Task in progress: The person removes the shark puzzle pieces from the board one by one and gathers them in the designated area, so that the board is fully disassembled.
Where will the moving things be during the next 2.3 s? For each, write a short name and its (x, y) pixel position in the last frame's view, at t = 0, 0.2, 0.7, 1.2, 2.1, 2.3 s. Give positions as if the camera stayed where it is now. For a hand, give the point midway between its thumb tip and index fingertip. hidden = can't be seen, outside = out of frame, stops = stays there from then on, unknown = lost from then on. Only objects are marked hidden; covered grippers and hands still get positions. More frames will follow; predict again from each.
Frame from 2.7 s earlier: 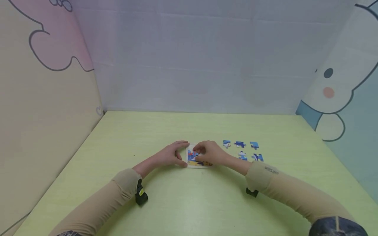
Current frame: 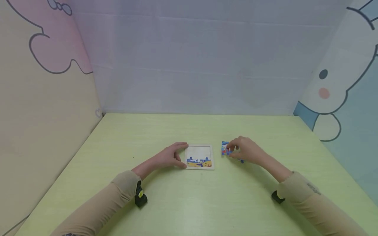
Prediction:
right hand: (228, 152) (228, 155) (229, 158) (228, 159) (214, 156) (210, 159)

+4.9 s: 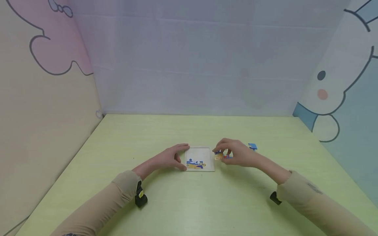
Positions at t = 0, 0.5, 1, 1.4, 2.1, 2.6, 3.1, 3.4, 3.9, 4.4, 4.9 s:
orange and blue corner puzzle piece: (219, 156) (238, 154) (252, 159) (258, 166) (264, 175) stops
right hand: (216, 156) (235, 155) (250, 160) (255, 167) (259, 174) (260, 175) (259, 175) (254, 171) (233, 163) (211, 161) (200, 164)

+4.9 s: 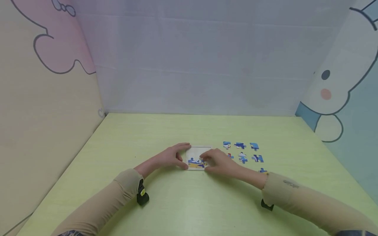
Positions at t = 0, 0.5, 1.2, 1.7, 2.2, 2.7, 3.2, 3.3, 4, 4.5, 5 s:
blue, white and yellow puzzle piece: (201, 164) (201, 164) (200, 164) (202, 158) (215, 155) (233, 152) (241, 156) (241, 158) (246, 172) stops
right hand: (202, 164) (201, 165) (200, 163) (202, 157) (214, 155) (233, 152) (241, 156) (241, 158) (246, 172) stops

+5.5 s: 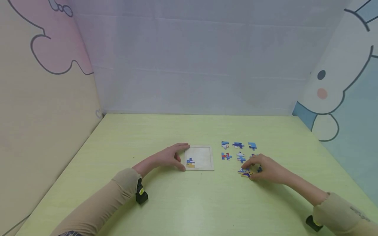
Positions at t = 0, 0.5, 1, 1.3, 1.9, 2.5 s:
right hand: (245, 173) (244, 174) (245, 174) (245, 170) (227, 161) (202, 159)

